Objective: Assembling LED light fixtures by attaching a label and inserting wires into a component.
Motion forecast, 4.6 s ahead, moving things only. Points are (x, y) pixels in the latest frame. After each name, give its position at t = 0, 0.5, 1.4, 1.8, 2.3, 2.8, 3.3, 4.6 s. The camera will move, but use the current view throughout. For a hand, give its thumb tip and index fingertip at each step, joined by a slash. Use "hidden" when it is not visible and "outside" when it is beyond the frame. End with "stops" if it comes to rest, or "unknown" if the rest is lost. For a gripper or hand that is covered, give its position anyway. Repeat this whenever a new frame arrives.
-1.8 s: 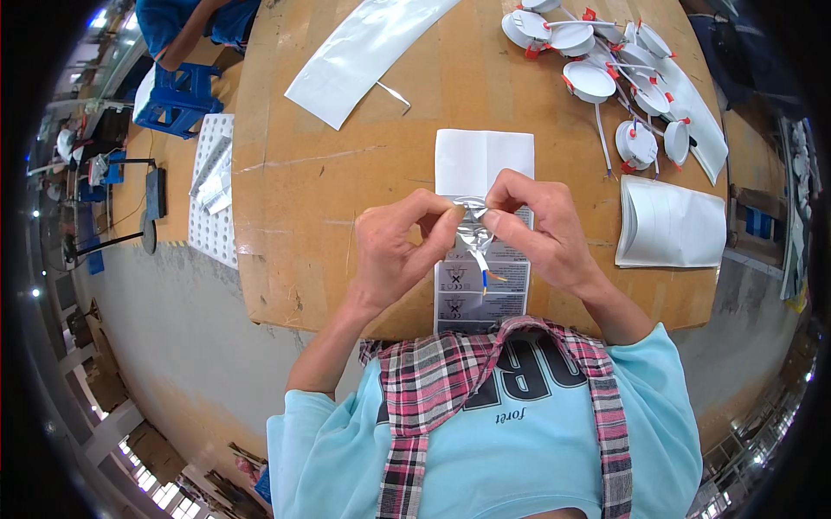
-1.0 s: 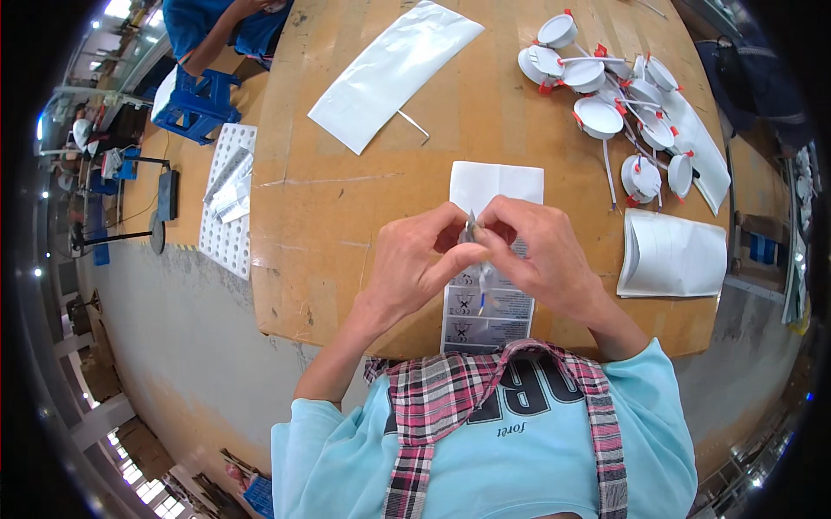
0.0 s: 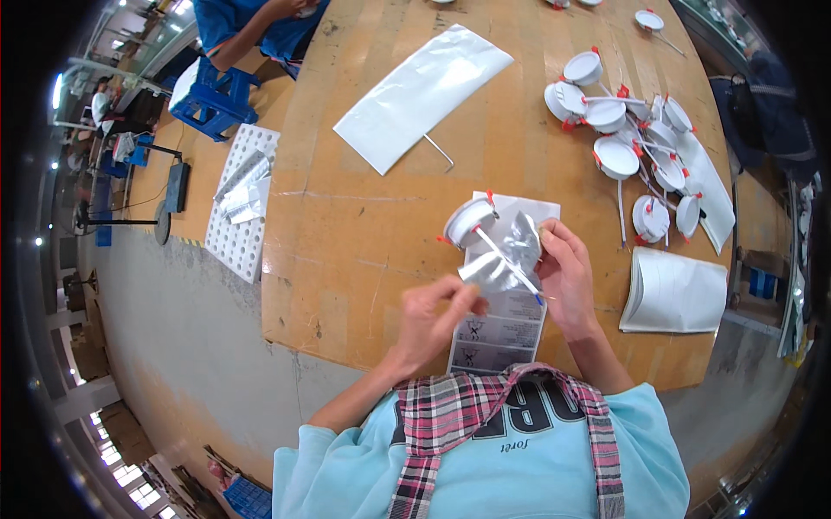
white round LED downlight with red clips and cable: (470, 221) (479, 237) (438, 234) (450, 248) (456, 244) (458, 251) (452, 254) (470, 275)
silver printed sticker label: (506, 258) (522, 259) (449, 177) (472, 192) (468, 189) (482, 205) (508, 220) (665, 261)
left hand: (465, 286)/(468, 297) (500, 273)/(503, 244) (447, 209)/(452, 218) (462, 223)/(463, 223) (452, 192)/(461, 185) (476, 192)/(477, 204) (488, 185)/(490, 195) (495, 230)/(511, 243)
right hand: (543, 232)/(537, 241) (539, 233)/(533, 240) (503, 161)/(490, 165) (487, 210)/(479, 176) (478, 205)/(479, 193) (496, 227)/(498, 218) (527, 261)/(524, 253) (662, 198)/(657, 222)

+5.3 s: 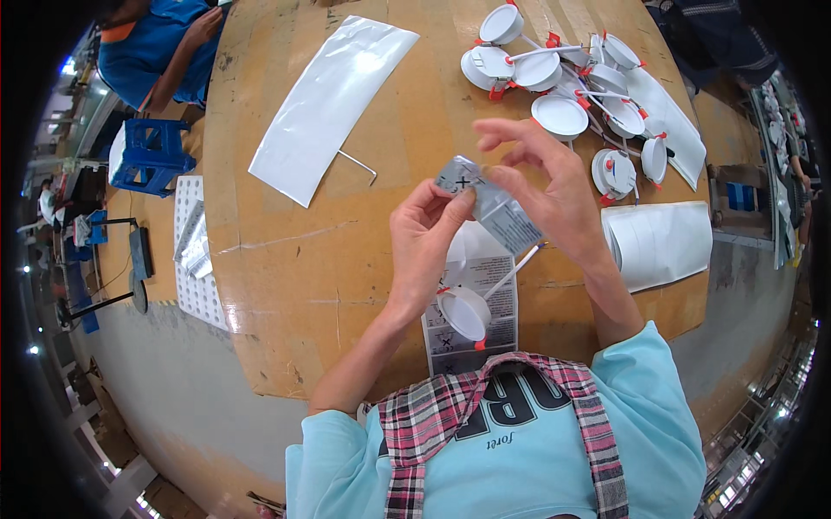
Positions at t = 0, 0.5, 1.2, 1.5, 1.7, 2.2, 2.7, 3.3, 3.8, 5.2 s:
white round LED downlight with red clips and cable: (465, 313) (465, 313) (466, 272) (461, 261) (466, 258) (462, 254) (462, 259) (465, 258) (465, 258) (459, 260)
silver printed sticker label: (488, 205) (517, 162) (569, 173) (537, 212) (472, 204) (484, 184) (488, 210) (485, 205) (486, 207) (486, 200)
left hand: (472, 194)/(472, 197) (510, 271)/(479, 220) (468, 222)/(476, 226) (471, 219)/(476, 217) (476, 226)/(471, 217) (484, 234)/(462, 199) (456, 186)/(462, 193) (472, 203)/(469, 198) (475, 199)/(468, 198) (470, 189)/(471, 190)
right hand: (485, 176)/(482, 147) (530, 161)/(529, 159) (572, 175)/(563, 170) (544, 213)/(538, 202) (487, 204)/(483, 198) (489, 183)/(488, 179) (507, 215)/(510, 174) (500, 216)/(510, 172) (500, 218)/(509, 185) (504, 220)/(506, 197)

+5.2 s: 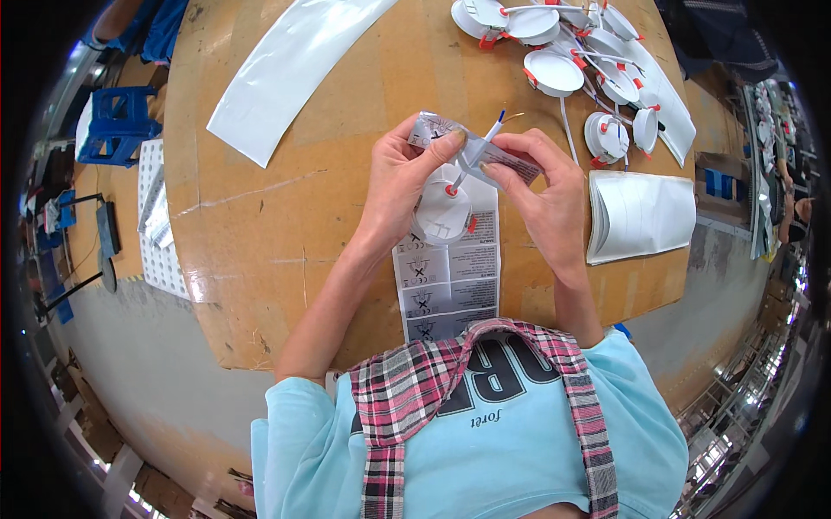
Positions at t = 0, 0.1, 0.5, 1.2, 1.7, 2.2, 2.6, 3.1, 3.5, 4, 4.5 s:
white round LED downlight with red clips and cable: (441, 211) (443, 210) (448, 214) (453, 211) (458, 206) (461, 205) (460, 205) (460, 207) (459, 208) (458, 207) (471, 208)
silver printed sticker label: (473, 149) (473, 149) (479, 148) (499, 183) (485, 153) (491, 152) (490, 149) (491, 150) (488, 151) (472, 144) (473, 148)
left hand: (456, 136)/(455, 138) (457, 139)/(455, 137) (480, 168)/(466, 126) (469, 175)/(448, 112) (482, 175)/(473, 132) (480, 161)/(478, 156) (480, 158)/(480, 155) (483, 154)/(484, 153) (477, 147)/(479, 157) (474, 150)/(479, 160) (479, 156)/(484, 151)
right hand: (491, 171)/(495, 147) (491, 173)/(495, 146) (493, 161)/(498, 146) (508, 175)/(513, 166) (501, 160)/(509, 155) (503, 163)/(513, 153) (506, 160)/(515, 150) (506, 159)/(516, 149) (520, 156)/(520, 147) (515, 147)/(520, 129) (502, 165)/(514, 135)

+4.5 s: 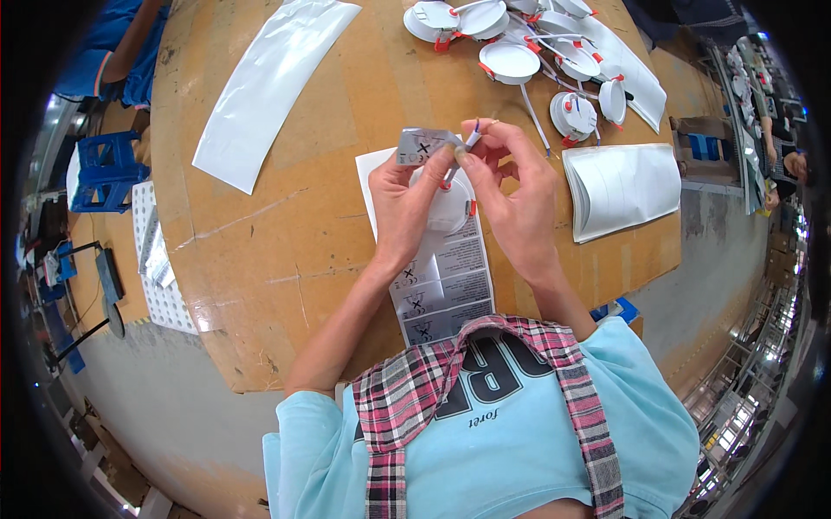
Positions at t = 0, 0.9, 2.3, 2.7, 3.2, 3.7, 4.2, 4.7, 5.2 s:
silver printed sticker label: (439, 147) (445, 139) (461, 144) (465, 144) (460, 165) (453, 143) (452, 135) stops
left hand: (446, 153)/(452, 148) (429, 135)/(432, 132) (460, 162)/(441, 119) (463, 169)/(457, 162) (443, 157)/(435, 141) (453, 158)/(449, 145) (455, 163)/(450, 151) (459, 155)/(455, 139) (453, 146)/(456, 138)
right hand: (468, 157)/(475, 128) (470, 148)/(473, 143) (475, 157)/(473, 133) (481, 144)/(479, 104) (476, 156)/(484, 90) (471, 135)/(479, 75) (470, 132)/(473, 76) (474, 133)/(472, 86) (471, 131)/(468, 80)

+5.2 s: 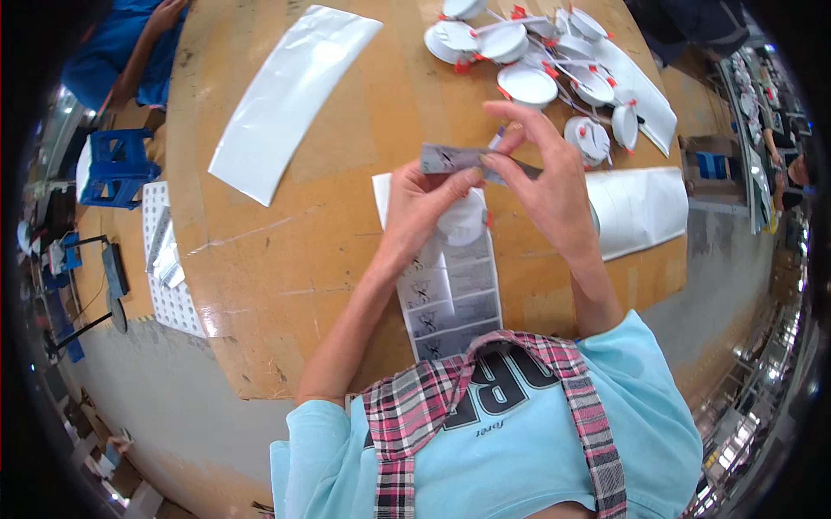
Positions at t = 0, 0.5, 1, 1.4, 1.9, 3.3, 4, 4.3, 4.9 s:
silver printed sticker label: (478, 162) (477, 169) (474, 168) (481, 167) (466, 190) (495, 194) (471, 150) (474, 162) (484, 176)
left hand: (477, 176)/(479, 167) (482, 178)/(486, 174) (469, 170)/(477, 174) (464, 164)/(468, 154) (499, 102)/(532, 134) (515, 161)/(525, 157) (466, 136)/(471, 122) (460, 139)/(468, 129) (472, 147)/(482, 139)
right hand: (495, 162)/(495, 111) (501, 169)/(499, 122) (498, 169)/(498, 149) (497, 170)/(497, 152) (491, 189)/(488, 176) (500, 205)/(510, 188) (495, 165)/(500, 154) (489, 179)/(495, 165) (506, 195)/(508, 172)

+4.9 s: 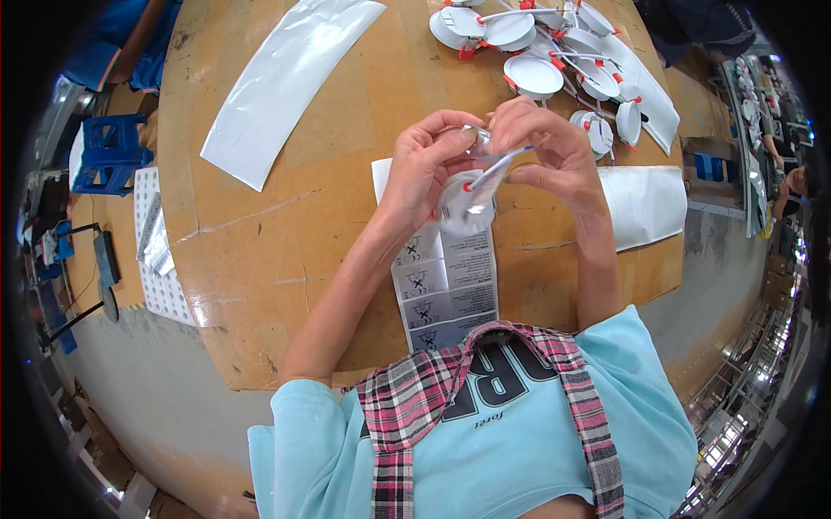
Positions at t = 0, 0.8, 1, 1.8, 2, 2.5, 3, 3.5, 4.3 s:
white round LED downlight with red clips and cable: (465, 204) (443, 221) (419, 222) (427, 228) (427, 223) (425, 223) (433, 270) (435, 311) (426, 301)
silver printed sticker label: (483, 162) (501, 163) (482, 179) (484, 193) (488, 186) (488, 260) (486, 241) (475, 282) (480, 282)
left hand: (471, 132)/(481, 124) (469, 200)/(479, 150) (432, 201)/(440, 159) (458, 211)/(453, 200) (465, 204)/(453, 200) (452, 176)/(441, 172) (461, 222)/(451, 222) (468, 275)/(460, 275) (464, 286)/(459, 284)
right hand: (506, 182)/(508, 158) (522, 186)/(521, 175) (515, 200)/(512, 173) (497, 225)/(493, 210) (496, 225)/(492, 210) (502, 266)/(495, 255) (502, 267)/(492, 248) (491, 314)/(481, 299) (487, 309)/(482, 299)

